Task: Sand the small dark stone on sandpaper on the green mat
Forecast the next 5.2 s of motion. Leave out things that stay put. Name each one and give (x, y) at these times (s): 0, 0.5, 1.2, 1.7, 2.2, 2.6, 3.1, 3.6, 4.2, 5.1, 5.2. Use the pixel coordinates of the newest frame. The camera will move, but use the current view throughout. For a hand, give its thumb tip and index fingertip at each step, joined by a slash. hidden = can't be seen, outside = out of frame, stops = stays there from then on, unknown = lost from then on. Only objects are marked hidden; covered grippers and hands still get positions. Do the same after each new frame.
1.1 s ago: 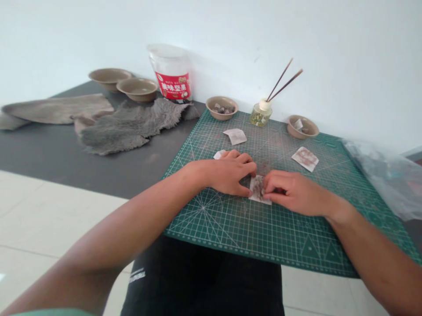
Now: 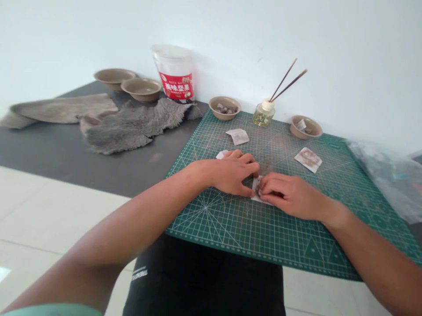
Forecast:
small dark stone: (260, 192) (268, 183) (270, 191) (263, 180) (264, 190) (259, 191) (268, 180) (264, 192) (268, 189) (264, 175) (267, 189)
right hand: (267, 194)/(268, 197) (268, 193)/(269, 195) (268, 193)/(270, 194) (268, 188)/(269, 190) (267, 190)/(269, 192) (266, 194)/(267, 196) (268, 188)/(270, 190) (268, 193)/(270, 195) (267, 191)/(268, 192) (268, 186)/(269, 188) (267, 191)/(268, 193)

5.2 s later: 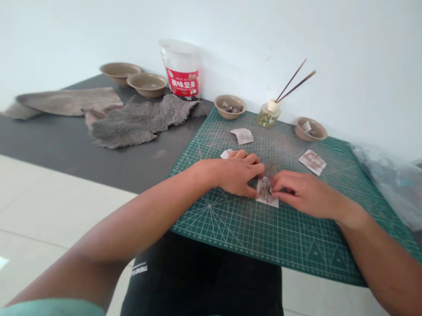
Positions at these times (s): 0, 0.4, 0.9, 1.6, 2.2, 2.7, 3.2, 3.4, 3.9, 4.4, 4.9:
small dark stone: (271, 190) (267, 192) (272, 183) (270, 177) (294, 164) (294, 165) (294, 166) (294, 166) (295, 172) (294, 172) (300, 168)
left hand: (257, 197)/(259, 179) (257, 197)/(259, 179) (257, 196)/(259, 179) (257, 196)/(259, 178) (295, 177)/(286, 167) (300, 175)/(293, 160) (304, 175)/(301, 163) (302, 174)/(299, 166) (301, 172)/(294, 171) (299, 159)/(292, 164) (287, 159)/(289, 161)
right hand: (270, 192)/(271, 194) (270, 192)/(273, 194) (273, 191)/(275, 192) (272, 180)/(276, 181) (301, 165)/(299, 158) (302, 166)/(301, 158) (301, 167)/(290, 160) (301, 168)/(290, 161) (299, 170)/(286, 160) (302, 173)/(289, 164) (309, 170)/(300, 159)

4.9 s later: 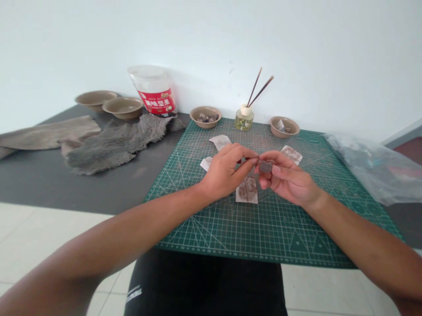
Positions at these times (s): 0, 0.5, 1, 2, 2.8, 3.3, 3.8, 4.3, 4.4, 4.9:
small dark stone: (265, 167) (264, 168) (263, 168) (266, 166) (263, 167) (262, 166) (260, 169) (261, 168) (261, 169) (248, 184)
left hand: (254, 160)/(256, 162) (257, 163)/(257, 163) (267, 179)/(267, 162) (264, 174)/(264, 173) (266, 174)/(260, 165) (262, 171)/(260, 167) (261, 172)/(256, 167) (261, 168)/(256, 169) (261, 166)/(257, 169) (234, 184)/(245, 166)
right hand: (272, 168)/(263, 159) (271, 170)/(267, 163) (269, 170)/(266, 162) (271, 167)/(266, 161) (270, 172)/(268, 163) (264, 175)/(266, 164) (261, 178)/(263, 167) (263, 178)/(266, 170) (264, 178)/(264, 170) (251, 191)/(246, 183)

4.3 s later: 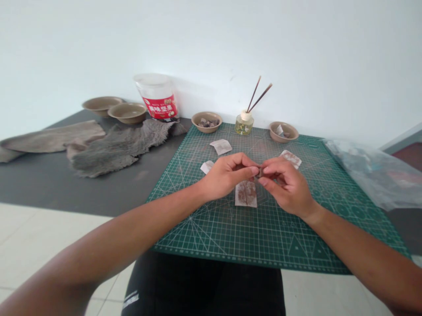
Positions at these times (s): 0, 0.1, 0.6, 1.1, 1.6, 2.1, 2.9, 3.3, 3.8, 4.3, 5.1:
small dark stone: (260, 172) (259, 173) (247, 188) (245, 189) (246, 185) (245, 185) (246, 187) (248, 193) (247, 188) (248, 186) (245, 196)
left hand: (260, 172)/(255, 174) (259, 170)/(256, 173) (233, 187)/(244, 170) (235, 206)/(240, 184) (239, 200)/(241, 180) (239, 199)/(238, 182) stops
right hand: (262, 182)/(264, 174) (262, 182)/(263, 175) (250, 195)/(245, 187) (246, 194)/(245, 187) (251, 188)/(245, 186) (249, 188)/(244, 189) (248, 191)/(244, 193) (249, 195)/(248, 198) (252, 193)/(252, 195) (249, 191)/(248, 193) (249, 194)/(247, 196)

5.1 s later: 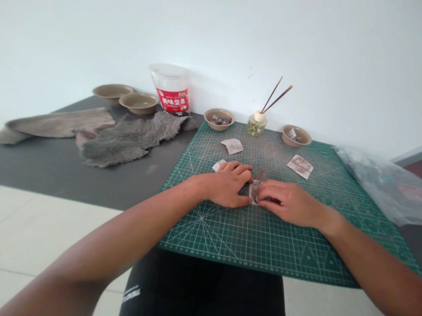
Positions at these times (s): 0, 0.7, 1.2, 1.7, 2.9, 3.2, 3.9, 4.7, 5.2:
small dark stone: (257, 198) (254, 194) (254, 182) (263, 183) (258, 196) (260, 190) (258, 191) (253, 188) (261, 185)

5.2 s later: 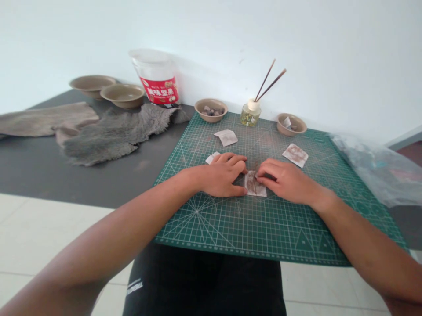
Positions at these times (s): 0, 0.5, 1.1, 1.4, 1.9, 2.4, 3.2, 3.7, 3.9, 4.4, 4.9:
small dark stone: (256, 176) (253, 188) (259, 175) (253, 177) (258, 183) (253, 183) (252, 175) (260, 175) (249, 184) (257, 174) (261, 187)

